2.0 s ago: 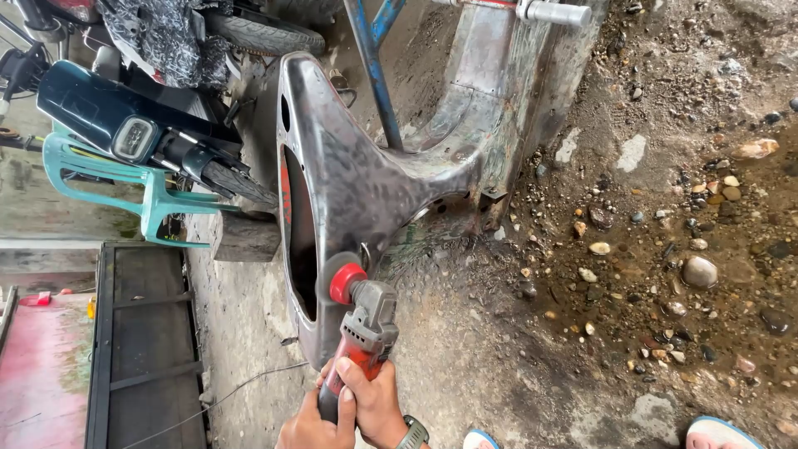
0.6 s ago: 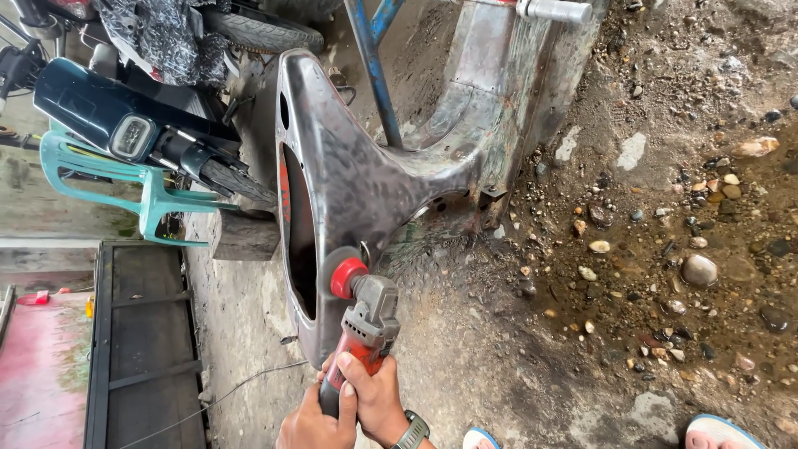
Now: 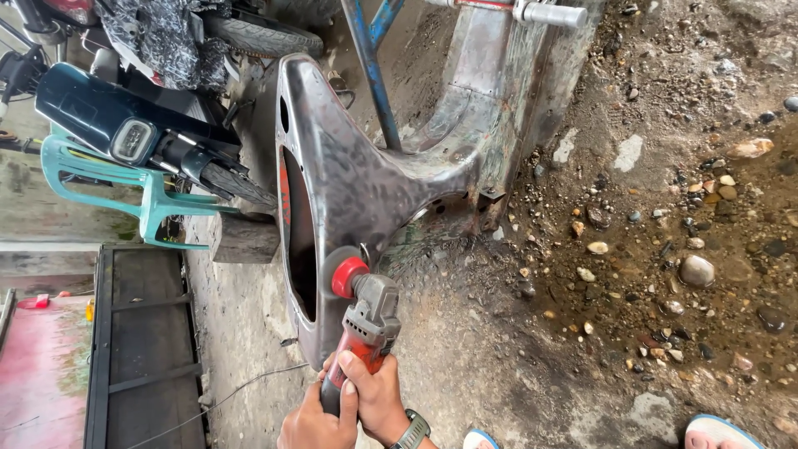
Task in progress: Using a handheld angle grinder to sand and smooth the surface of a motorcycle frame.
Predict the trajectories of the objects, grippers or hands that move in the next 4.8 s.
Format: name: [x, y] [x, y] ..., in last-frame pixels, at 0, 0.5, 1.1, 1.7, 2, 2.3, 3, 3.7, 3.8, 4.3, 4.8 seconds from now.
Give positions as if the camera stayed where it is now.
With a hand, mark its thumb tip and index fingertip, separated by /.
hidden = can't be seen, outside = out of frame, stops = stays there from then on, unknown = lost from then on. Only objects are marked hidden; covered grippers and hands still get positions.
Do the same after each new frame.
red and grey angle grinder: [368, 326] [369, 323] [370, 323] [370, 322] [370, 322] [370, 323] [364, 335] [363, 341] stops
left hand: [350, 385]/[328, 380] [352, 384]/[329, 381] [352, 381]/[331, 385] [353, 381]/[331, 389] [353, 381]/[331, 387] [352, 381]/[332, 389] [347, 393]/[326, 398] [347, 400]/[323, 400] stops
right hand: [342, 353]/[334, 367] [343, 352]/[333, 365] [343, 350]/[336, 362] [343, 350]/[335, 362] [344, 350]/[335, 364] [343, 350]/[335, 363] [337, 362]/[328, 379] [336, 369]/[325, 386] stops

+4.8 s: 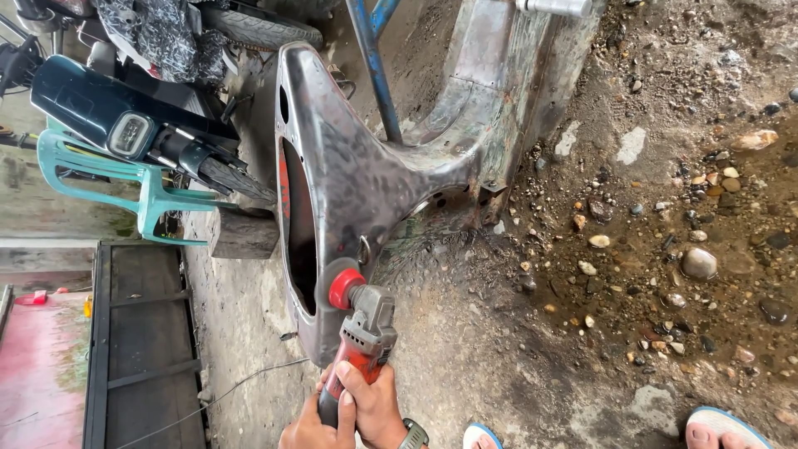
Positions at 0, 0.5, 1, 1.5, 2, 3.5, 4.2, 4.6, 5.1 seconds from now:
red and grey angle grinder: [365, 337] [363, 335] [364, 333] [363, 333] [364, 330] [368, 324] stops
left hand: [349, 394]/[327, 399] [347, 395]/[325, 400] [349, 390]/[329, 397] [348, 392]/[329, 401] [350, 390]/[329, 398] [352, 384]/[330, 395] [355, 382]/[331, 391] stops
right hand: [339, 363]/[328, 381] [338, 364]/[327, 381] [338, 362]/[329, 376] [337, 362]/[327, 379] [340, 359]/[329, 376] [342, 354]/[333, 366] [345, 355]/[333, 363] [344, 353]/[335, 363] [347, 350]/[339, 353]

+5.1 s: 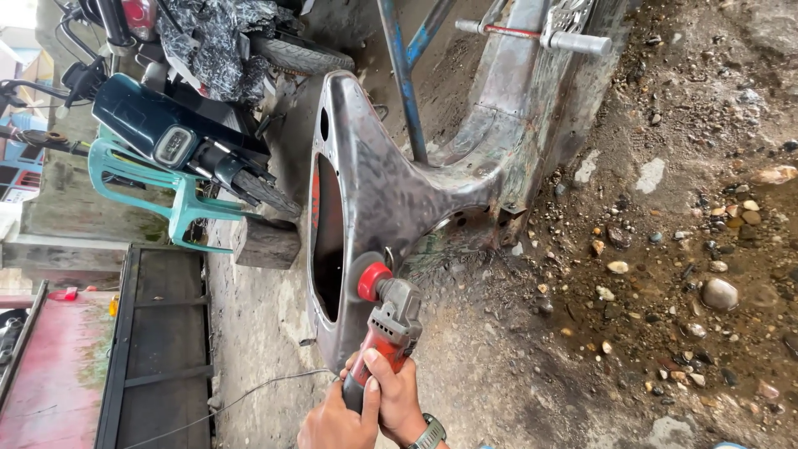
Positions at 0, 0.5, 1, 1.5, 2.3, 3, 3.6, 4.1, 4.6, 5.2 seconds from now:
red and grey angle grinder: [391, 327] [393, 325] [392, 325] [393, 326] [393, 325] [395, 322] [397, 320] [397, 320] [398, 319] [381, 349]
left hand: [374, 384]/[349, 388] [375, 382]/[350, 397] [380, 383]/[354, 391] [383, 381]/[353, 383] [383, 382]/[354, 390] [383, 378]/[357, 391] [384, 376]/[359, 393] [384, 376]/[358, 388] [384, 375]/[356, 386] [371, 409]/[346, 411]
right hand: [368, 351]/[360, 354] [368, 352]/[358, 356] [369, 353]/[356, 361] [372, 353]/[361, 357] [373, 354]/[360, 361] [373, 352]/[360, 357] [375, 349]/[363, 353] [375, 349]/[363, 354] [375, 348]/[365, 353] [356, 383]/[344, 394]

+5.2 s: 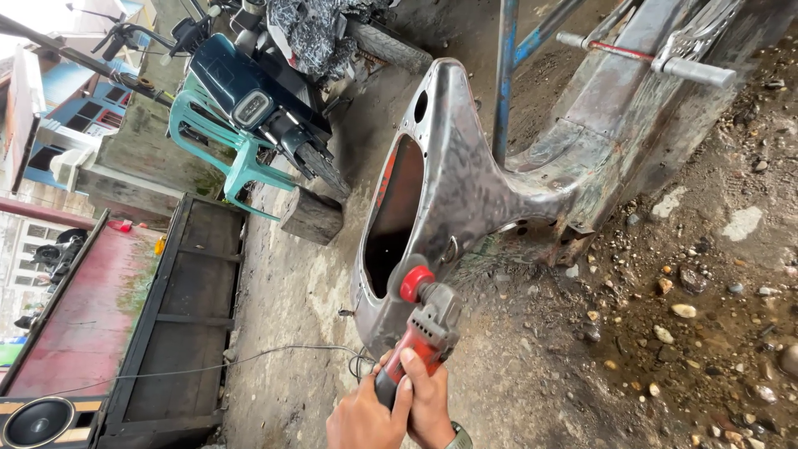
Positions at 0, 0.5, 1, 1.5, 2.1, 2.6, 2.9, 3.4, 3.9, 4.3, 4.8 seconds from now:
red and grey angle grinder: [429, 329] [424, 348] [430, 334] [435, 330] [439, 329] stops
left hand: [408, 384]/[380, 381] [401, 402]/[375, 396] [408, 385]/[381, 377] [412, 379]/[385, 379] [415, 378]/[387, 376] [417, 376]/[387, 382] stops
right hand: [405, 353]/[389, 361] [396, 372]/[383, 374] [404, 353]/[388, 363] [409, 348]/[391, 363] [413, 346]/[395, 361] [416, 345]/[400, 356] [415, 344]/[398, 360] [416, 344]/[399, 358] [418, 343]/[399, 358] [419, 345]/[402, 358] [419, 345]/[406, 355]

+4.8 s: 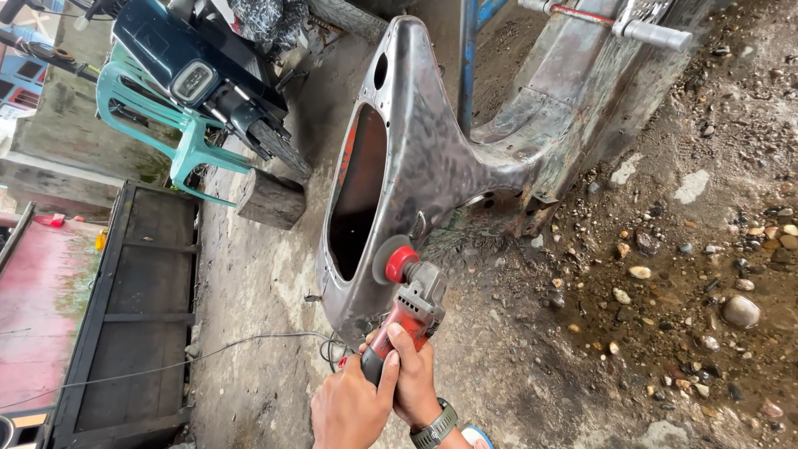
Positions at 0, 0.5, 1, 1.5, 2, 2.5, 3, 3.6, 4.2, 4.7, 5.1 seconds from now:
red and grey angle grinder: [415, 307] [415, 305] [416, 303] [416, 302] [416, 301] [417, 299] [408, 302] [388, 347] [450, 353] [482, 301] [497, 289]
left hand: [395, 359]/[364, 371] [395, 357]/[362, 362] [395, 356]/[365, 372] [395, 356]/[365, 372] [395, 354]/[365, 371] [396, 353]/[365, 368] [390, 361]/[358, 353] [371, 410]/[350, 404] [418, 404]/[390, 393] [443, 337]/[452, 352] [449, 320]/[483, 331]
right hand: [391, 327]/[377, 338] [391, 325]/[373, 342] [391, 324]/[373, 338] [392, 323]/[379, 333] [392, 321]/[378, 332] [392, 321]/[375, 332] [385, 327]/[368, 341] [358, 379]/[346, 382] [420, 376]/[401, 377] [456, 324]/[457, 322] [473, 312]/[481, 309]

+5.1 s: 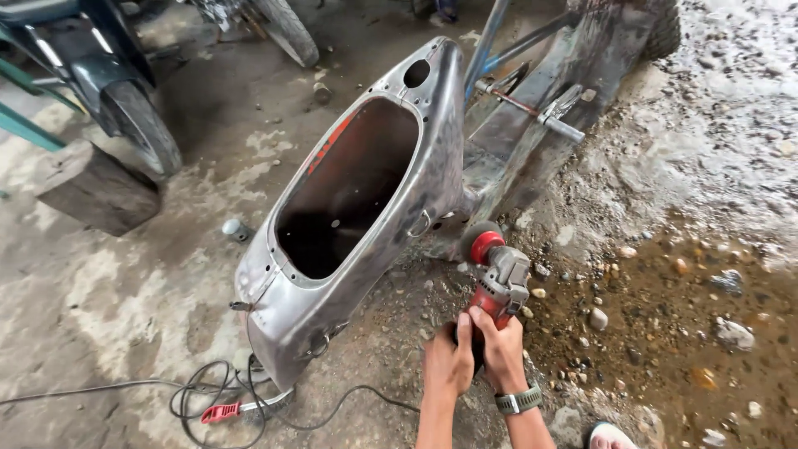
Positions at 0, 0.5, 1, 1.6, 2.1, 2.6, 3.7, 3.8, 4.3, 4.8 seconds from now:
red and grey angle grinder: [499, 288] [469, 283] [461, 279] stops
left hand: [464, 315]/[470, 333] [440, 312]/[455, 335] [434, 309]/[448, 330] [432, 309]/[443, 335] [436, 310]/[446, 335] [437, 310]/[448, 336] [438, 314]/[450, 342] [438, 313]/[450, 343] [441, 311]/[450, 335] [440, 311]/[449, 335]
right hand: [473, 312]/[473, 311] [445, 309]/[449, 304] [438, 302]/[440, 300] stops

